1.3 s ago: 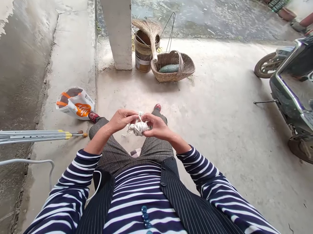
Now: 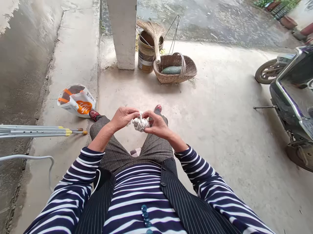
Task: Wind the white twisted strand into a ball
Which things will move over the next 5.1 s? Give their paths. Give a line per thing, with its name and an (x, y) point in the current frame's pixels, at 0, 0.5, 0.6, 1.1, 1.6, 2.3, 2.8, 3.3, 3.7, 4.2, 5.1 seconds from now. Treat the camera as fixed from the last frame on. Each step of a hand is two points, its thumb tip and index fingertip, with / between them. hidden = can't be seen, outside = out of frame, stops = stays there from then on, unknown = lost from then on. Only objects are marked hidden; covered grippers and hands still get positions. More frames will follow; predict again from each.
large ball of white twisted strand: (140, 123) (151, 114) (154, 112) (182, 94) (168, 92) (162, 98) (157, 97) (200, 75) (230, 61) (196, 73) (163, 85)
left hand: (139, 115)/(139, 117) (139, 120)/(140, 121) (136, 119)/(137, 119) (123, 118)/(126, 117) (146, 117)/(146, 120) (130, 115)/(130, 109) (142, 110)/(144, 117) (126, 116)/(127, 121) (118, 118)/(120, 120) (108, 114)/(110, 111) (122, 118)/(122, 121)
right hand: (144, 130)/(141, 119) (149, 120)/(150, 108) (153, 118)/(153, 105) (177, 100)/(174, 87) (165, 98)/(162, 85) (162, 103)/(162, 93) (158, 102)/(158, 95) (201, 82)/(205, 77) (219, 74)/(228, 57) unknown

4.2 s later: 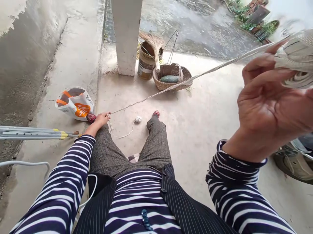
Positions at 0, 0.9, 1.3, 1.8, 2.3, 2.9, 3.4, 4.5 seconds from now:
large ball of white twisted strand: (199, 85) (167, 93) (149, 106) (152, 108) (140, 127) (151, 115) (162, 105) (140, 136)
left hand: (108, 118)/(110, 115) (123, 122)/(123, 125) (147, 113)/(146, 106) (142, 132)/(140, 137) (136, 114)/(137, 117) (145, 127)/(143, 134) (142, 138)/(137, 145) (135, 133)/(136, 136)

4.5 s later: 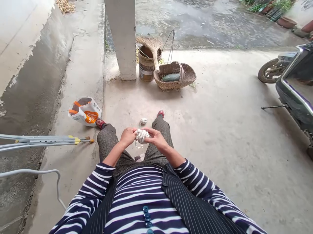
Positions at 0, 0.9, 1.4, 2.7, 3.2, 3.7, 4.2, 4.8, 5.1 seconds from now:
large ball of white twisted strand: (142, 136) (161, 111) (175, 98) (145, 108) (165, 94) (182, 85) (150, 103) (147, 108) (144, 112)
left hand: (138, 133)/(139, 137) (137, 128)/(138, 132) (134, 123)/(136, 126) (142, 113)/(144, 111) (133, 124)/(134, 127) (126, 123)/(126, 123) (147, 112)/(148, 115) (136, 120)/(137, 113) (142, 117)/(143, 125)
right hand: (142, 141)/(141, 132) (159, 117)/(157, 104) (172, 104)/(171, 93) (145, 113)/(143, 102) (166, 99)/(165, 91) (178, 91)/(178, 76) (150, 106)/(148, 96) (148, 113)/(146, 101) (143, 118)/(141, 105)

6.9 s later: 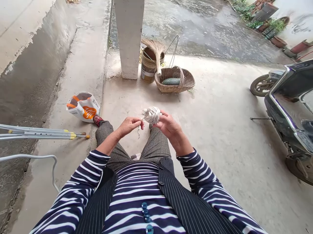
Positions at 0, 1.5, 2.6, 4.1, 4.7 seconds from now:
large ball of white twisted strand: (152, 115) (161, 101) (160, 104) (151, 106) (140, 123)
left hand: (143, 123)/(143, 129) (139, 124)/(138, 131) (139, 120)/(139, 126) (136, 133)/(136, 139) (133, 121)/(133, 123)
right hand: (154, 118)/(154, 112) (163, 104)/(163, 99) (163, 110)/(160, 98) (153, 109)/(155, 105) (143, 125)/(141, 120)

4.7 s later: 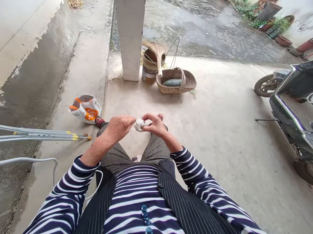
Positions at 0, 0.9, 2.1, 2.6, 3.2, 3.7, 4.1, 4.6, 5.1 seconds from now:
large ball of white twisted strand: (141, 125) (149, 113) (176, 99) (188, 92) (219, 86) (151, 103) (179, 90) (204, 86) (152, 106)
left hand: (134, 123)/(134, 125) (139, 127)/(140, 130) (138, 128)/(138, 123) (147, 133)/(145, 136) (121, 123)/(121, 125) (147, 109)/(150, 111) (134, 124)/(136, 127) (124, 118)/(126, 120) (153, 113)/(153, 112)
right hand: (144, 127)/(142, 121) (151, 118)/(150, 105) (179, 104)/(177, 92) (190, 99)/(188, 85) (205, 93)/(208, 74) (152, 107)/(152, 100) (182, 95)/(182, 87) (202, 95)/(201, 85) (155, 109)/(154, 100)

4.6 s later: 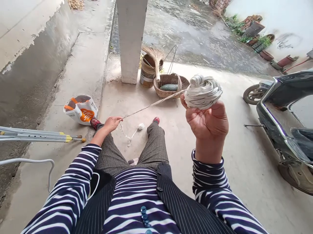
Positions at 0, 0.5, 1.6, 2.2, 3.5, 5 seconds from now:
large ball of white twisted strand: (202, 92) (152, 109) (139, 133) (153, 117) (141, 139) (260, 115)
left hand: (122, 120)/(123, 122) (152, 116)/(152, 115) (135, 123)/(137, 124) (140, 133)/(139, 138) (140, 129)/(136, 135) (119, 124)/(122, 121)
right hand: (201, 100)/(199, 91) (155, 112)/(154, 103) (144, 138)/(139, 129) (154, 121)/(155, 113) (146, 144)/(140, 131) (274, 118)/(257, 98)

